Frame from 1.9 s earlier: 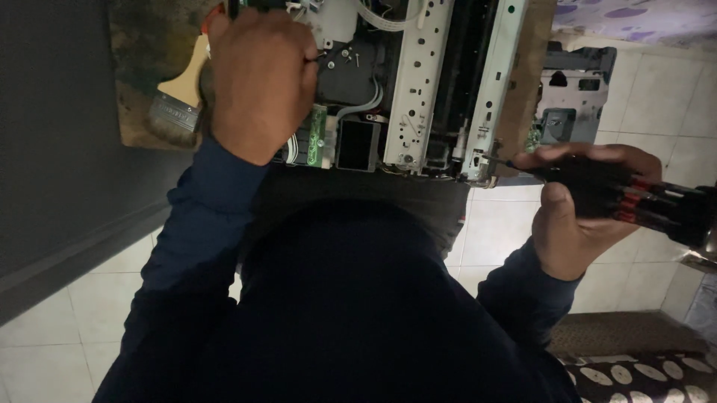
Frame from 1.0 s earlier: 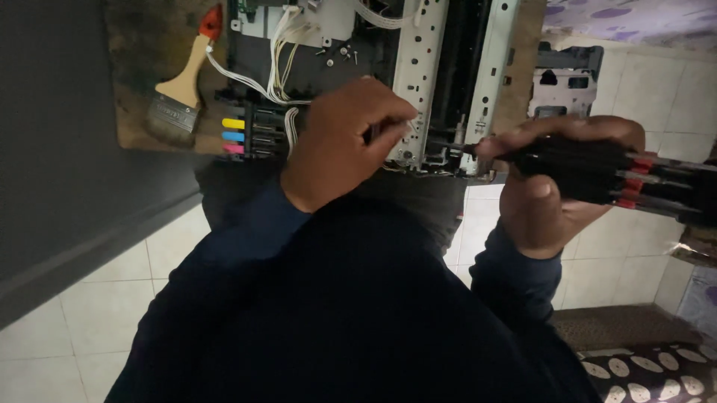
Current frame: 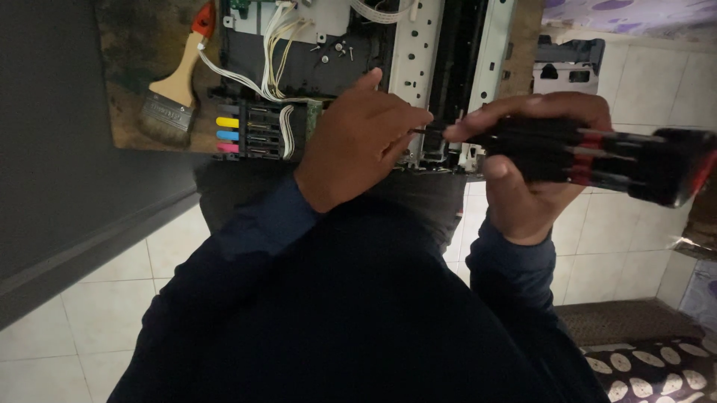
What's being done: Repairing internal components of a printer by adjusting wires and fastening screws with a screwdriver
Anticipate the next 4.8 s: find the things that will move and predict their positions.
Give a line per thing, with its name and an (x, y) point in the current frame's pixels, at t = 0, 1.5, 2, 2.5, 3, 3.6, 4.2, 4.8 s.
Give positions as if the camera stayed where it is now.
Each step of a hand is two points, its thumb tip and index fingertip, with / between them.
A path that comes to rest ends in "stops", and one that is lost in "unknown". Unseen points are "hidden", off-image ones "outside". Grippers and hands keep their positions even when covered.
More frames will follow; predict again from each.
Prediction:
black and red multi-bit screwdriver: (571, 154) (509, 120) (508, 123) (506, 118) (506, 130) (505, 125) (505, 113) (500, 107)
left hand: (412, 132)/(427, 114) (394, 123)/(417, 101) (391, 121)/(411, 100) (405, 125)/(421, 111) (443, 134)/(446, 125) (441, 134)/(433, 131) (449, 144)/(454, 117) (450, 137)/(451, 123)
right hand: (491, 155)/(532, 110) (441, 137)/(470, 97) (438, 139)/(466, 99) (431, 135)/(464, 94) (480, 165)/(535, 74) (478, 137)/(547, 48) (460, 159)/(515, 65) (456, 138)/(511, 68)

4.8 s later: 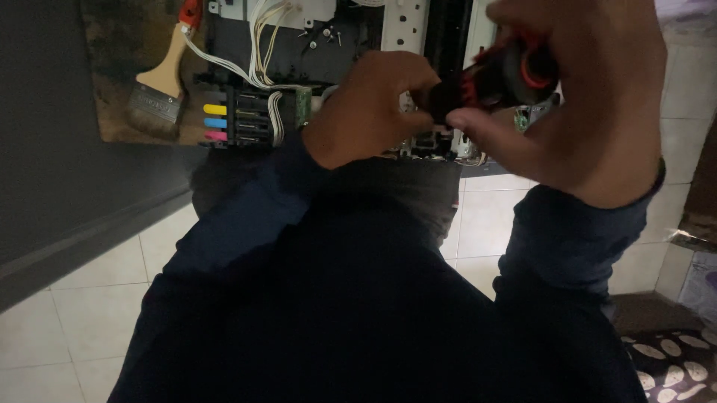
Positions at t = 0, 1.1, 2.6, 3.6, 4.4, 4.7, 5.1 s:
black and red multi-bit screwdriver: (488, 82) (488, 89) (485, 97) (497, 78) (501, 82) (498, 82) (495, 83)
left hand: (441, 119)/(441, 104) (440, 115)/(439, 100) (443, 118)/(441, 109) (389, 89)/(399, 50) (307, 49)/(301, 15) (290, 44)/(298, 41) (296, 36)/(316, 31)
right hand: (446, 116)/(499, 40) (482, 125)/(485, 43) (473, 135)/(473, 60) (441, 95)/(506, 47) (452, 100)/(534, 30) (449, 107)/(526, 33) (442, 100)/(534, 29)

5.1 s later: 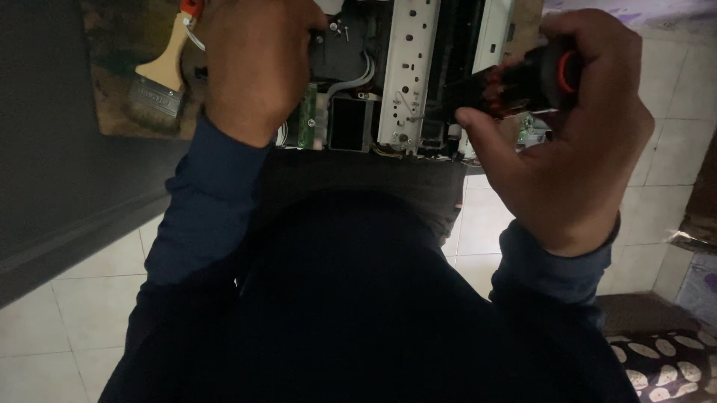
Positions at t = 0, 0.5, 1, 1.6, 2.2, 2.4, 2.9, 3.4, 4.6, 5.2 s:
black and red multi-bit screwdriver: (510, 85) (504, 80) (511, 80) (553, 106) (580, 119) (582, 118) (576, 113) (578, 121) (613, 130) (592, 128)
left hand: (301, 28)/(322, 24) (296, 29)/(308, 27) (302, 32)/(304, 28) (308, 34)/(297, 47) (256, 39)/(284, 25) (270, 35)/(285, 46) (303, 34)/(303, 34) (261, 37)/(277, 55) (420, 125)/(421, 92) (414, 125)/(421, 100)
right hand: (453, 101)/(554, 30) (438, 91)/(546, 23) (445, 88)/(578, 20) (470, 112)/(489, 80) (521, 128)/(545, 78) (522, 125)/(547, 77) (513, 124)/(541, 76) (519, 126)/(545, 84) (555, 158)/(591, 80) (531, 157)/(565, 79)

